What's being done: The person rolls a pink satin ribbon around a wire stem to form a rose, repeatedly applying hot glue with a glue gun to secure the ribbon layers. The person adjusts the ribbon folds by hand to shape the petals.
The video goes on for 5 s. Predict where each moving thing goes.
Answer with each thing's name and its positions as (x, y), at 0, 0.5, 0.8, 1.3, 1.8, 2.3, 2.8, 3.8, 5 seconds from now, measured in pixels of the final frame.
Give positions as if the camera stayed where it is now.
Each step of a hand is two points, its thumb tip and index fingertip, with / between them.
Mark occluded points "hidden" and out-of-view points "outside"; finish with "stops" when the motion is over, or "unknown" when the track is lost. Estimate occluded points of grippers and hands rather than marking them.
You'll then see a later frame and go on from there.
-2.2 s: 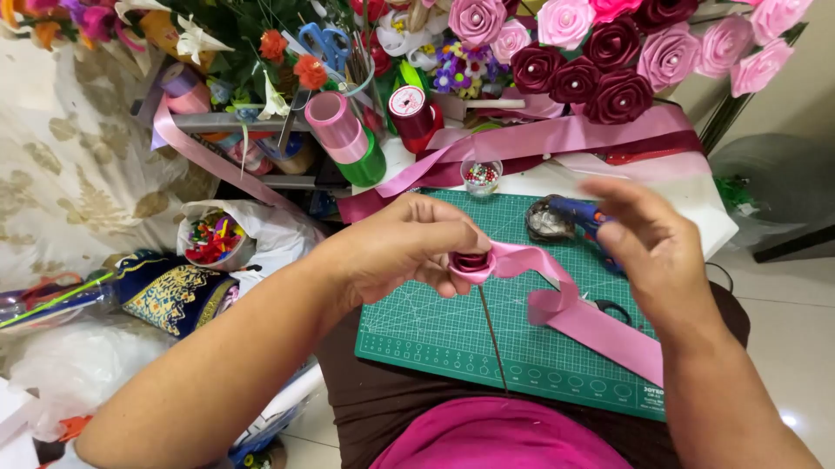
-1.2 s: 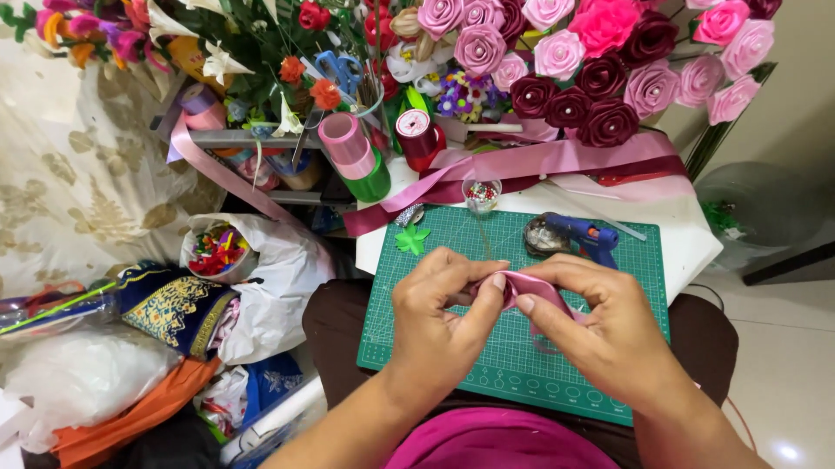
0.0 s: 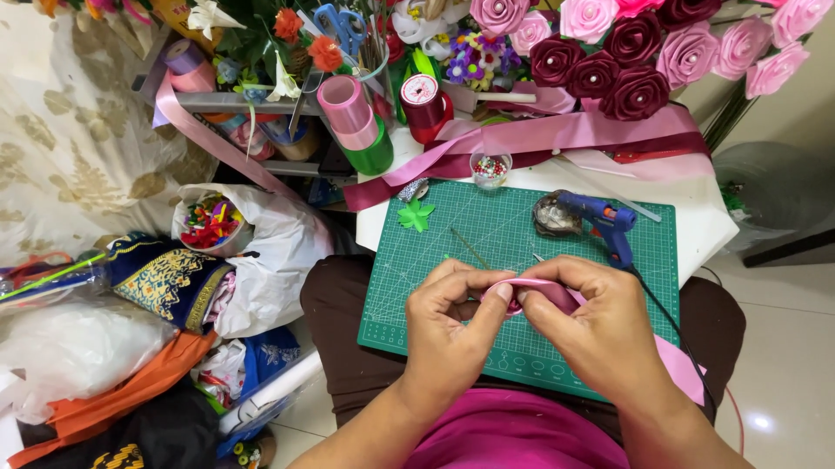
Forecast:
pink satin ribbon rose on a wire stem: (517, 294) (496, 277) (439, 272) (478, 291) (502, 300) (512, 271) (520, 266) (529, 288) (524, 284)
left hand: (506, 286)/(514, 275) (487, 261)/(496, 257) (441, 251)/(445, 257) (489, 271)/(490, 286) (514, 275)/(520, 288) (501, 250)/(514, 247) (505, 256)/(511, 238) (505, 274)/(521, 244) (502, 261)/(521, 245)
right hand: (527, 294)/(511, 289) (518, 287)/(516, 258) (643, 321)/(623, 299) (539, 346)/(610, 295) (534, 287)/(550, 267) (548, 247)/(548, 224) (534, 285)/(528, 242) (546, 294)/(524, 264) (536, 278)/(522, 265)

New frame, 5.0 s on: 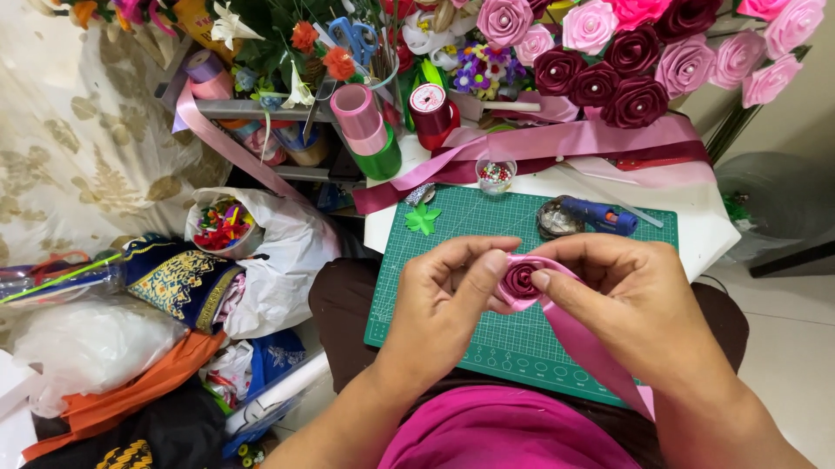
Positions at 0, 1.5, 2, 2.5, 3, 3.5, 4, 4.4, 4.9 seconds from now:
pink satin ribbon rose on a wire stem: (523, 280) (489, 254) (474, 240) (489, 244) (512, 260) (511, 260) (515, 259) (499, 248) (495, 231)
left hand: (503, 258)/(521, 244) (489, 239)/(491, 248) (474, 227)/(473, 238) (491, 230)/(489, 240) (513, 245)/(510, 256) (513, 244)/(518, 251) (517, 245)/(521, 247) (500, 232)/(504, 238) (496, 217)/(501, 222)
right hand: (535, 275)/(523, 264) (531, 278)/(527, 264) (571, 310)/(574, 310) (550, 314)/(555, 285) (528, 264)/(539, 253) (530, 270)/(546, 271) (541, 265)/(551, 268) (687, 245)/(708, 237) (607, 242)/(613, 236)

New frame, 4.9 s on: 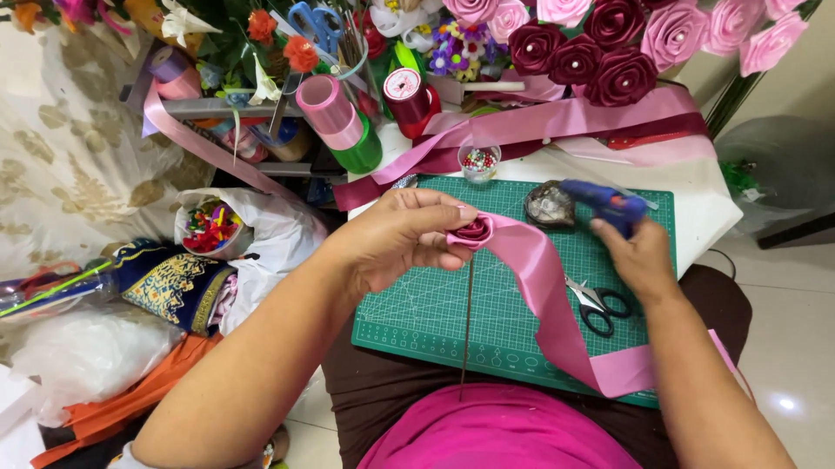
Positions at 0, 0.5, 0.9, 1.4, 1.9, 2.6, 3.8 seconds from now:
pink satin ribbon rose on a wire stem: (471, 231) (460, 220) (462, 222) (466, 223) (469, 223) (443, 224) (505, 251)
blue hot glue gun: (608, 206) (622, 298) (582, 283) (584, 280) (586, 280) (611, 207) (588, 232)
left hand: (470, 216)/(477, 219) (457, 207)/(465, 210) (461, 208)/(465, 213) (463, 208)/(471, 213) (465, 208)/(473, 212) (444, 207)/(446, 212) (505, 238)/(510, 234)
right hand: (602, 228)/(609, 220) (605, 321)/(596, 334) (567, 305)/(577, 339) (571, 305)/(578, 327) (572, 306)/(579, 328) (601, 224)/(605, 219) (524, 271)/(521, 261)

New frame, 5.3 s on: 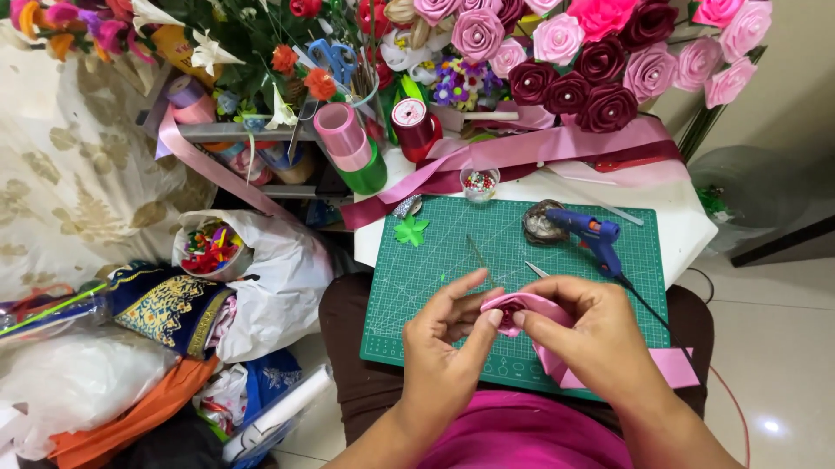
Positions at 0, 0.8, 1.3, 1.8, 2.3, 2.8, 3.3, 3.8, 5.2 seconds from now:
pink satin ribbon rose on a wire stem: (509, 314) (510, 313) (516, 317) (506, 311) (517, 303) (515, 297) (521, 299) (522, 300) (510, 302)
left hand: (500, 314)/(487, 274) (510, 302)/(515, 297) (514, 308)/(520, 301) (500, 289)/(508, 289) (502, 295)/(497, 289) (499, 294)/(491, 295) (512, 298)/(489, 250) (516, 298)/(515, 275) (516, 294)/(519, 289)
right hand: (512, 316)/(510, 306) (510, 314)/(502, 308) (521, 317)/(519, 300) (536, 290)/(544, 275) (536, 310)/(524, 285) (524, 314)/(521, 285) (534, 311)/(531, 284) (536, 305)/(531, 286) (521, 304)/(517, 288)

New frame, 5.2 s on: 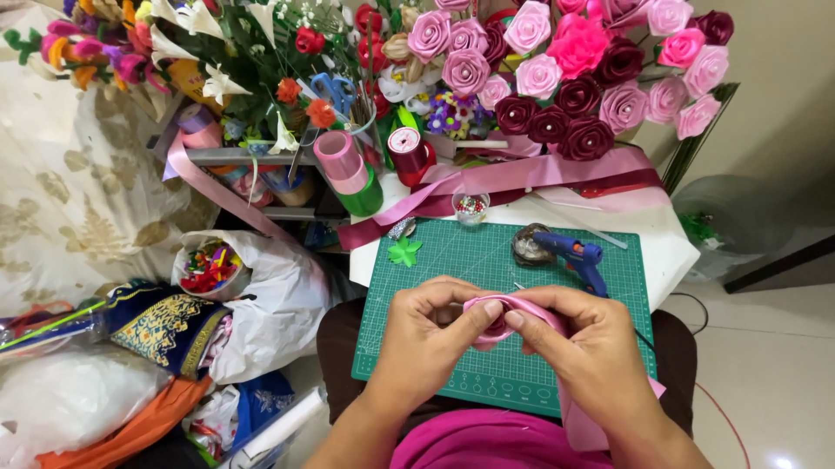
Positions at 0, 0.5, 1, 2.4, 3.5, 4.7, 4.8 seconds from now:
pink satin ribbon rose on a wire stem: (494, 317) (441, 280) (404, 250) (431, 249) (426, 248) (463, 256) (468, 260)
blue hot glue gun: (574, 253) (574, 253) (574, 253) (534, 286) (606, 241) hidden hidden
left hand: (499, 308)/(503, 303) (449, 265)/(451, 278) (411, 237)/(412, 246) (439, 236)/(442, 252) (435, 234)/(434, 248) (473, 242)/(476, 250) (480, 246)/(477, 252)
right hand: (506, 319)/(502, 304) (560, 296)/(548, 278) (598, 299)/(619, 277) (530, 314)/(527, 310) (600, 261)/(594, 257) (492, 262)/(480, 260) (495, 263)/(481, 261)

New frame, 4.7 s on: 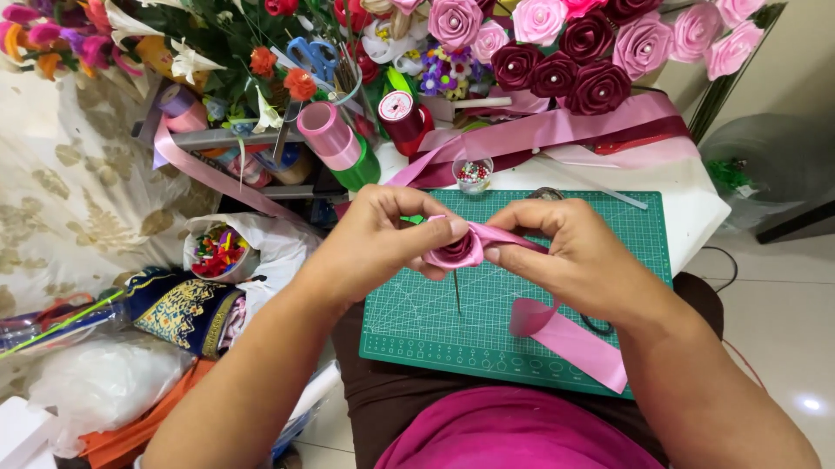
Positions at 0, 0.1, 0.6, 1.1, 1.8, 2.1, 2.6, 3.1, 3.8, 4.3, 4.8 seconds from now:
pink satin ribbon rose on a wire stem: (454, 244) (459, 249) (487, 288) (493, 321) (491, 340) (490, 338) (448, 307) (473, 308) (493, 327) (493, 310) (495, 316)
left hand: (463, 228)/(468, 236) (470, 234)/(468, 239) (495, 281)/(491, 274) (473, 313)/(471, 276) (494, 332)/(499, 320) (496, 325)/(497, 321) (445, 295)/(451, 291) (477, 289)/(480, 292) (499, 308)/(503, 303) (487, 303)/(480, 294) (494, 311)/(480, 308)
right hand: (486, 249)/(474, 246) (490, 250)/(475, 247) (504, 298)/(497, 284) (506, 317)/(500, 312) (515, 336)/(495, 330) (510, 331)/(492, 327) (613, 310)/(591, 283) (515, 335)/(539, 310) (519, 287)/(527, 272) (515, 304)/(500, 284) (530, 322)/(511, 306)

